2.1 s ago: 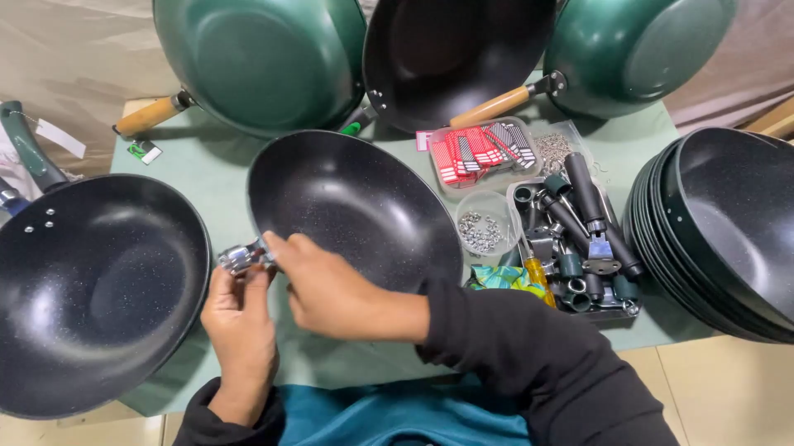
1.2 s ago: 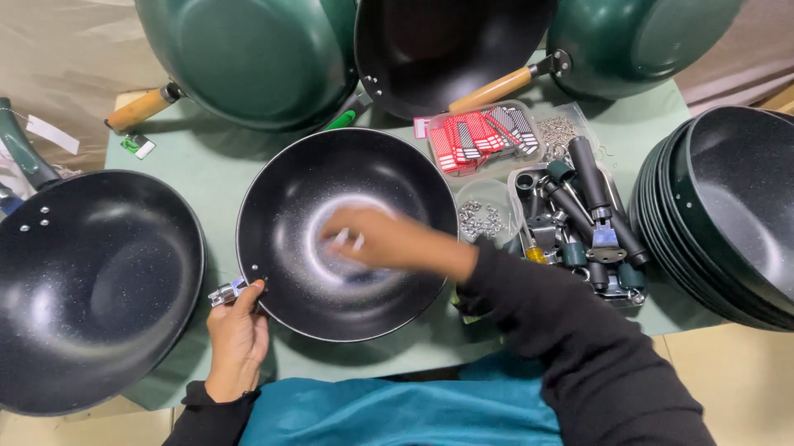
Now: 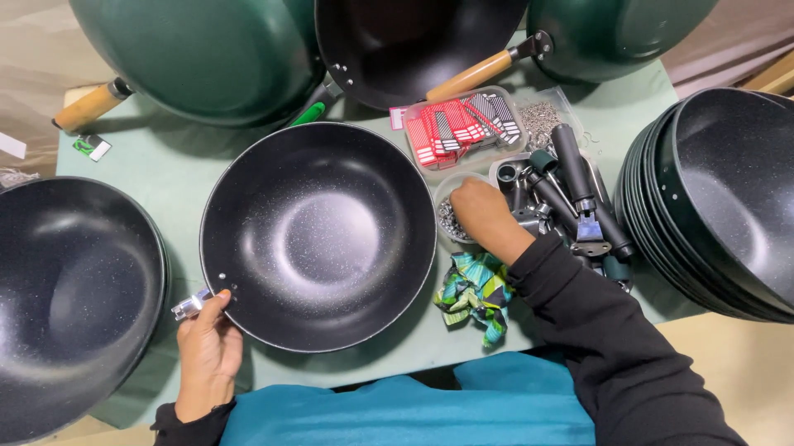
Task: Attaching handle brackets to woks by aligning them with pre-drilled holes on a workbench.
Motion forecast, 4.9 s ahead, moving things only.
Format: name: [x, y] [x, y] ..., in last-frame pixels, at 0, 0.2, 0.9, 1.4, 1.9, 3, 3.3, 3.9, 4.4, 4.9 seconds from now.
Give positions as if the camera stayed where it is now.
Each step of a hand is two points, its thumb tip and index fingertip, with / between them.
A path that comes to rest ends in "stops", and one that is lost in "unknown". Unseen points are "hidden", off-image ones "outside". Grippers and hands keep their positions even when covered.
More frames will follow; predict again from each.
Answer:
small silver screw: hidden hidden hidden hidden hidden hidden hidden [227, 263] [234, 284] [232, 286]
left hand: [229, 296]/[217, 290] [228, 296]/[218, 290] [230, 296]/[220, 292] [231, 297]/[219, 292] [229, 297]/[218, 291] [190, 300]/[200, 299] [179, 307]/[209, 304] [212, 303]/[204, 308] [227, 301]/[217, 303] [227, 299]/[220, 295]
right hand: [474, 208]/[470, 214] [472, 206]/[468, 211] [454, 206]/[448, 205] [455, 203]/[451, 208] [467, 206]/[468, 214] [243, 320]/[236, 314] [191, 345]/[192, 339] [233, 260]/[234, 257] [239, 282]/[242, 279] [239, 286]/[240, 283]

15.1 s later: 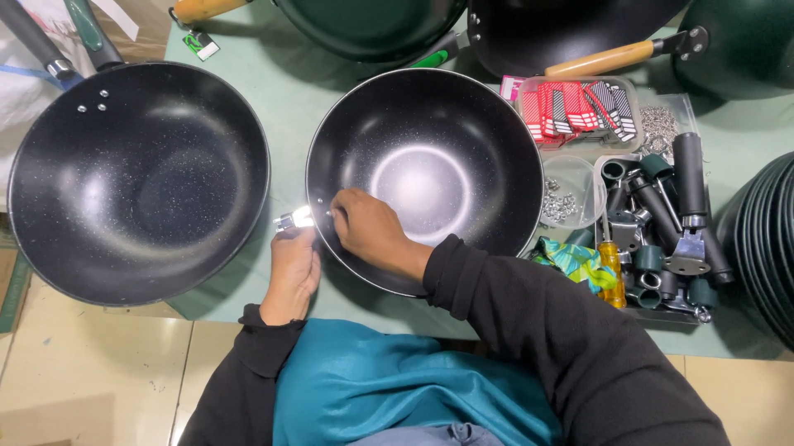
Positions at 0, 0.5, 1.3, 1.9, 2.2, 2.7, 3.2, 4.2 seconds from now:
right hand: [336, 210]/[336, 210] [335, 209]/[336, 207] [335, 212]/[335, 210] [335, 211]/[336, 211] [334, 213]/[337, 212] [335, 216]/[335, 215] [335, 214]/[337, 214] [348, 265]/[334, 215]

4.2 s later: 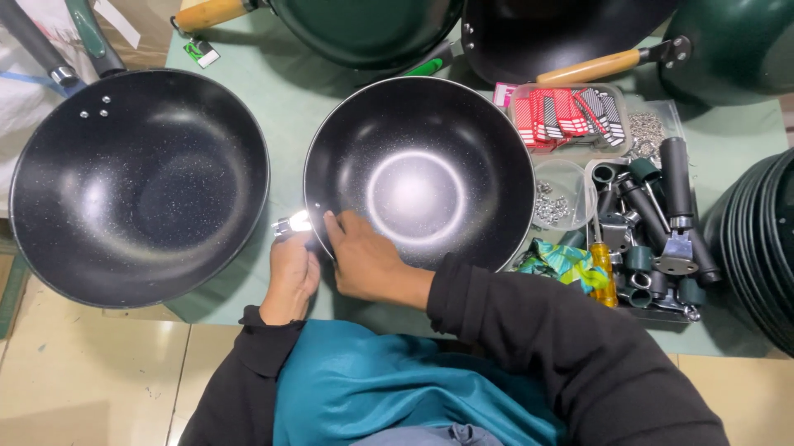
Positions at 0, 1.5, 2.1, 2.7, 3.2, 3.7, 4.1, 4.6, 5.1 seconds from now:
green wok with black interior: [419, 186] [398, 177] [464, 114] [457, 157] [471, 164] [467, 163] [464, 167] [472, 165] [466, 167]
chrome handle bracket: [293, 223] [286, 183] [530, 53] [559, 91] [577, 116] [574, 116] [569, 118] stops
left hand: [316, 227]/[308, 219] [297, 178]/[291, 180] [444, 29]/[446, 9] [531, 62]/[530, 64] [556, 111]/[553, 111] [547, 118]/[546, 119] stops
right hand: [346, 266]/[332, 217] [342, 244]/[317, 204] [497, 138]/[496, 105] [531, 155]/[528, 127] [543, 173]/[536, 146] [537, 176]/[531, 149] [539, 163]/[529, 149] stops

